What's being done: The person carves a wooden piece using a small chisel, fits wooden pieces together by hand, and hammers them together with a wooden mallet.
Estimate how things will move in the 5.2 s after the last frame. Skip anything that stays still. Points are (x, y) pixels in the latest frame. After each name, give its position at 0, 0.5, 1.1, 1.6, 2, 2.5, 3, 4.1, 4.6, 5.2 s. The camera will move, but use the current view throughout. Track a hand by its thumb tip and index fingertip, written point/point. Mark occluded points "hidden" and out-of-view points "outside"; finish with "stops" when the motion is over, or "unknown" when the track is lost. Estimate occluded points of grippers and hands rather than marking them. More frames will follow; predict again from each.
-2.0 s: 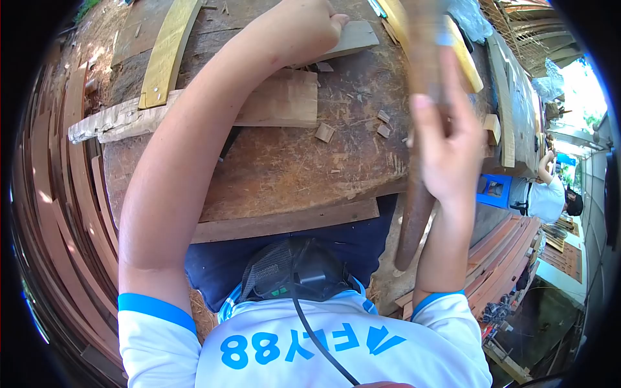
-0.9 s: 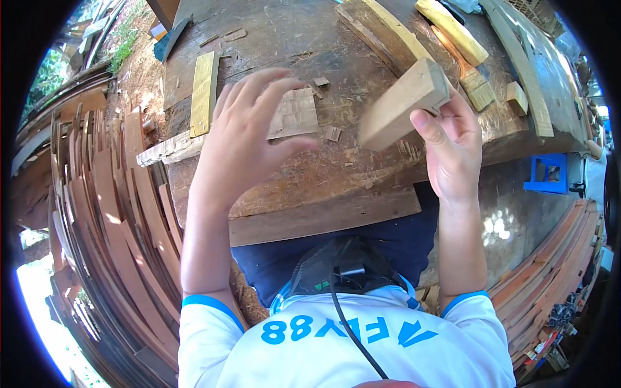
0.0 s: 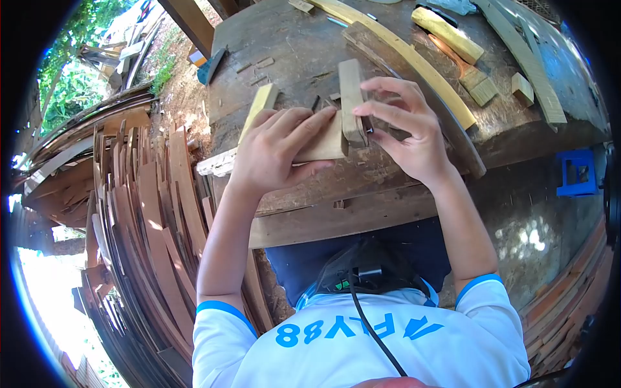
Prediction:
long dark wooden club mallet: (427, 89) (427, 89) (427, 89) (427, 89) (427, 89) (427, 89) (427, 89) (427, 89) (423, 100) (442, 215)
short notched wooden block: (353, 102) (362, 125) (354, 120) (359, 117) stops
carved wooden plank with yellow crosspiece: (272, 147) (275, 161) stops
left hand: (330, 161)/(331, 108) (333, 175)/(339, 128) (346, 169)/(340, 122) (364, 165)/(372, 123) (361, 161)/(373, 124) (364, 161)/(372, 123) (367, 158)/(380, 119) (365, 158)/(373, 122) stops
right hand: (372, 133)/(354, 106) (374, 166)/(366, 141) (375, 158)/(366, 141) (374, 161)/(369, 142) (377, 159)/(370, 141) (376, 158)/(368, 140) (376, 157)/(369, 140) (375, 155)/(369, 138) (411, 86)/(425, 65) (434, 231)/(442, 190)

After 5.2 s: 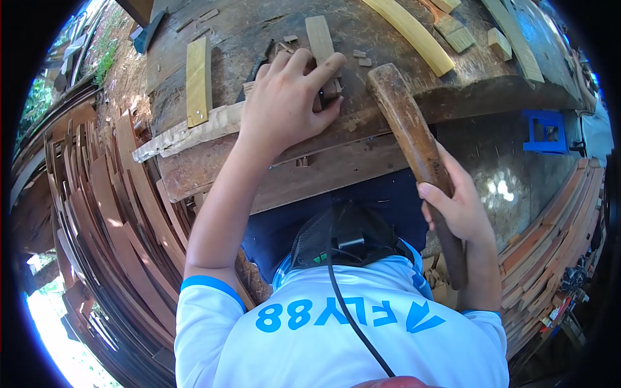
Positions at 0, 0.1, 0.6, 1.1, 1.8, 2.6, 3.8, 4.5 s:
long dark wooden club mallet: (427, 165) (426, 163) (402, 179) (388, 189) (387, 188) (398, 171) (408, 161) (450, 163)
short notched wooden block: (323, 52) (323, 54) (322, 54) (325, 65) (320, 76) (310, 59) (334, 40) (334, 48)
carved wooden plank with yellow crosspiece: (228, 118) (228, 119) (227, 119) (224, 120) (222, 121) (210, 125) (237, 107) (236, 105)
left hand: (330, 98)/(343, 61) (330, 98)/(344, 60) (332, 96)/(345, 59) (325, 100)/(328, 57) (322, 100)/(321, 54) (307, 117)/(281, 63) (335, 91)/(302, 50) (332, 88)/(298, 49)
right hand: (424, 183)/(425, 137) (416, 188)/(427, 133) (395, 196)/(404, 140) (380, 209)/(392, 149) (379, 209)/(394, 150) (385, 188)/(392, 143) (405, 169)/(409, 122) (444, 143)/(452, 110)

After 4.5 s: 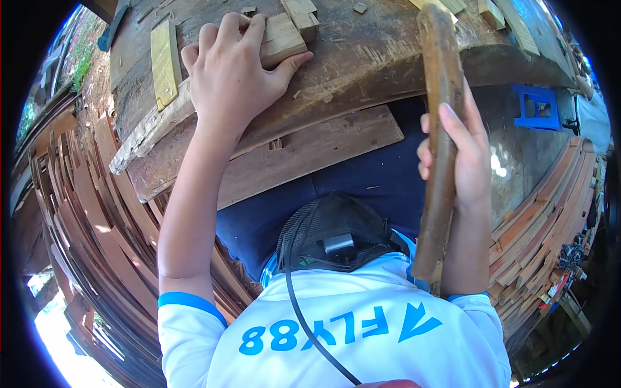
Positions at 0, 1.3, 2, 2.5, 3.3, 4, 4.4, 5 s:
long dark wooden club mallet: (444, 136) (431, 133) (433, 137) (383, 141) outside outside stops
short notched wooden block: (301, 13) (295, 18) (293, 19) (290, 21) outside (228, 0) (155, 60) (142, 52)
carved wooden plank with yellow crosspiece: (194, 87) (193, 89) (194, 89) (193, 92) (95, 108) (87, 87) (66, 102) (72, 88)
left hand: (302, 57)/(260, 18) (298, 59)/(254, 22) (298, 61)/(255, 23) (298, 61)/(253, 22) (160, 54)/(125, 31) (124, 66)/(128, 24) (95, 107)/(91, 43) (93, 106)/(97, 59)
right hand: (438, 111)/(444, 75) (422, 115)/(418, 76) (435, 118)/(434, 81) (388, 135)/(385, 92) unknown

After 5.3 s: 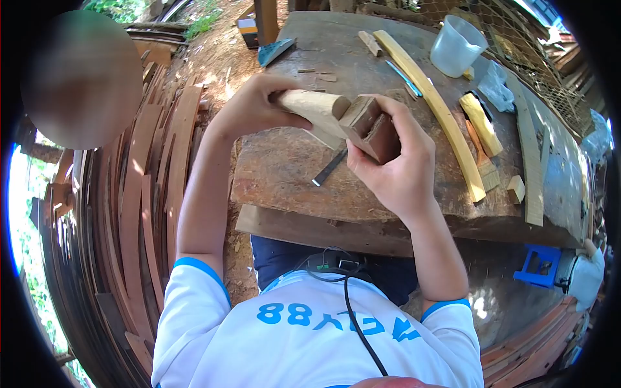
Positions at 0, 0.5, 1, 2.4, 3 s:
short notched wooden block: (372, 129) (387, 170) (348, 174) (348, 123) (348, 149)
carved wooden plank with yellow crosspiece: (291, 100) (288, 125) (266, 151) (265, 125) (278, 155)
small dark metal chisel: (332, 166) (332, 166) (332, 166) (386, 135) (390, 149)
left hand: (306, 127)/(311, 96) (313, 144)/(309, 119) (292, 160)/(293, 142) (272, 132)/(270, 124) (302, 188)/(300, 151)
right hand: (351, 142)/(366, 99) (371, 152)/(372, 134) (363, 167)/(370, 147) (389, 160)/(391, 150) (432, 80)/(433, 78)

